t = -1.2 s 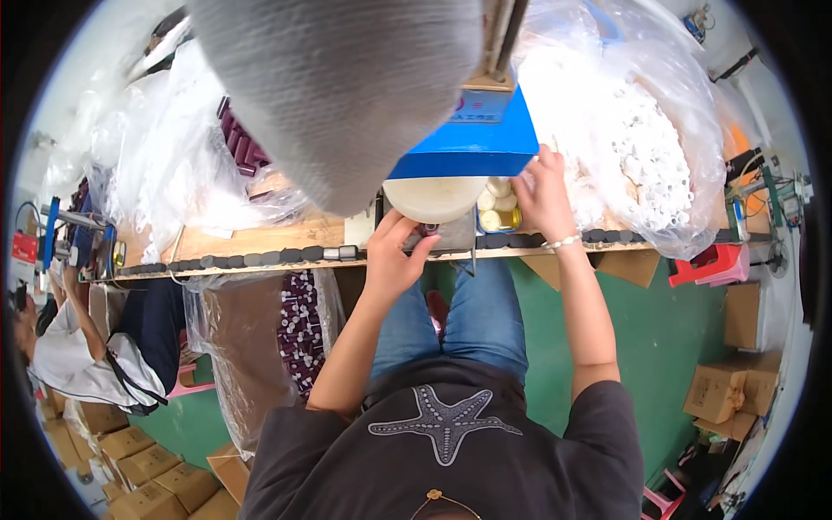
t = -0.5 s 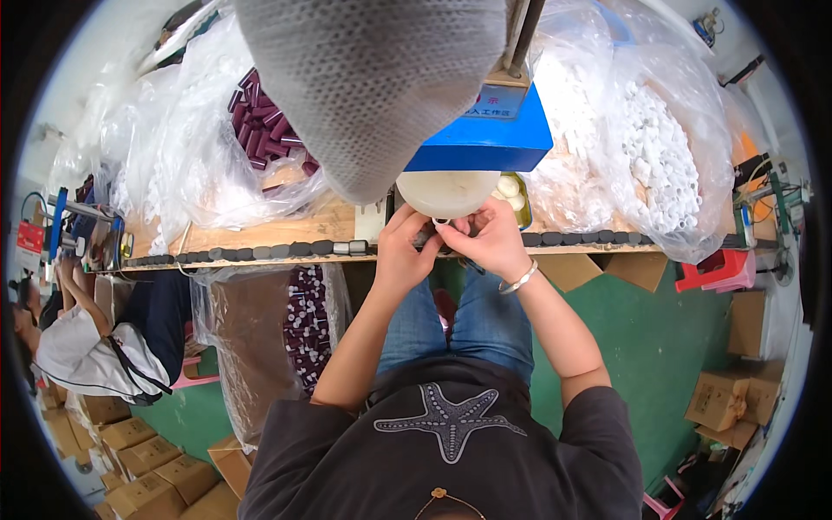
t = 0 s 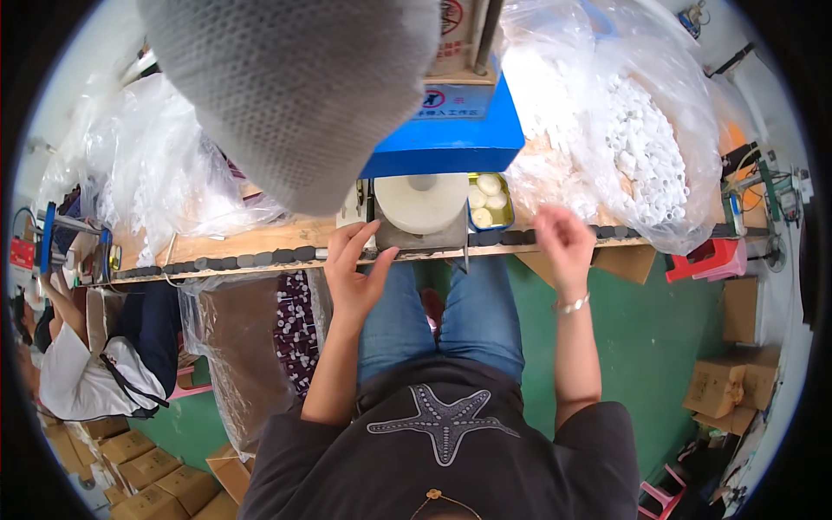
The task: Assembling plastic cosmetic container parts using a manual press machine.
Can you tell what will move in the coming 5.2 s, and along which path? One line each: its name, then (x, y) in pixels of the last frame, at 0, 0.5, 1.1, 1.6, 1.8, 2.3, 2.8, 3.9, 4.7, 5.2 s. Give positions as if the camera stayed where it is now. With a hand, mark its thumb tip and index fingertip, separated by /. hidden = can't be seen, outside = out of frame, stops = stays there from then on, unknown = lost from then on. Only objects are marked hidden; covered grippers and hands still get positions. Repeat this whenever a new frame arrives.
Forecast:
purple plastic tube: hidden hidden hidden (292, 218) (338, 243) (362, 246) (383, 245) (367, 232) (427, 227) (428, 226)
left hand: (395, 250)/(377, 223) (391, 254)/(382, 239) (278, 161)/(282, 146) (302, 222)/(293, 204) (346, 250)/(334, 229) (371, 254)/(360, 231) (382, 252)/(379, 227) (372, 241)/(365, 216) (429, 242)/(427, 214) (429, 236)/(430, 216)
right hand: (532, 222)/(535, 206) (536, 133)/(549, 137) (546, 130)/(550, 134) (451, 224)/(454, 216) (444, 238)/(437, 227) (433, 239)/(431, 222) (435, 233)/(430, 211) (566, 134)/(568, 128) (627, 161)/(628, 151) (510, 207)/(509, 202)

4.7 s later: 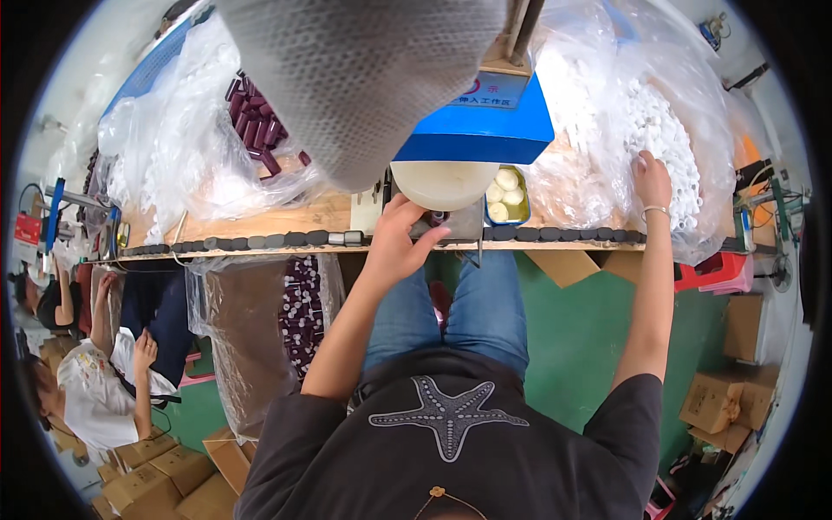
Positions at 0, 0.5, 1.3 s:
right hand: (640, 164)/(642, 154) (522, 201)/(522, 196) (527, 195)/(528, 191)

